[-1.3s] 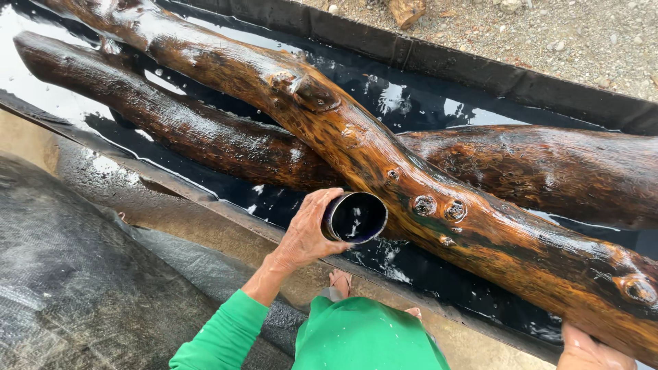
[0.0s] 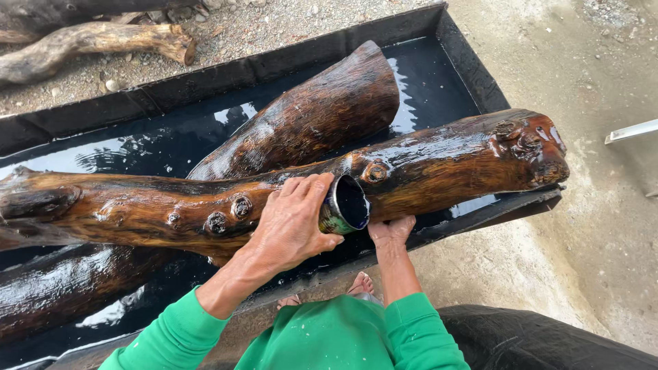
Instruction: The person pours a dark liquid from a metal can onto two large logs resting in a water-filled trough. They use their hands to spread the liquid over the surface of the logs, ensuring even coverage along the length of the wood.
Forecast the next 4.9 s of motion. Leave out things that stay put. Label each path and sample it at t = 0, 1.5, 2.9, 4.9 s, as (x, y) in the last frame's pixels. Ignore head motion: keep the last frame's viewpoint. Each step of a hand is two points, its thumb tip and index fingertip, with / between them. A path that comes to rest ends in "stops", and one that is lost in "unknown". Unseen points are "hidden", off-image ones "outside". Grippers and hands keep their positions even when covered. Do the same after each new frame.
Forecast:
metal can: (343, 206) (354, 216) (310, 226) (246, 179)
left hand: (337, 243)/(327, 176) (349, 252)/(341, 186) (304, 262)/(296, 199) (283, 201)/(240, 165)
right hand: (409, 193)/(398, 178) (404, 193)/(389, 178) (366, 201)/(354, 186) (311, 245)/(312, 217)

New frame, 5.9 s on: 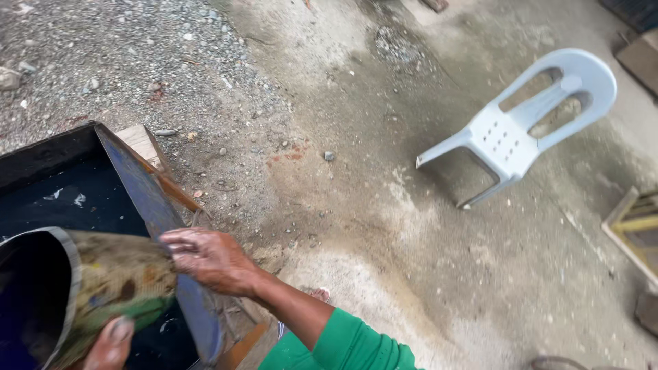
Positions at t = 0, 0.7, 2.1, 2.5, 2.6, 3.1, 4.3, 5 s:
metal can: (82, 293) (219, 147) (33, 189) (44, 196) (48, 195) (64, 218) outside outside
left hand: (154, 302)/(92, 277) (237, 147)/(182, 148) (14, 197)/(53, 209) (18, 211)/(72, 205) (18, 211)/(76, 204) (44, 222)/(77, 222) outside outside
right hand: (177, 261)/(168, 240) (365, 143)/(370, 146) unknown

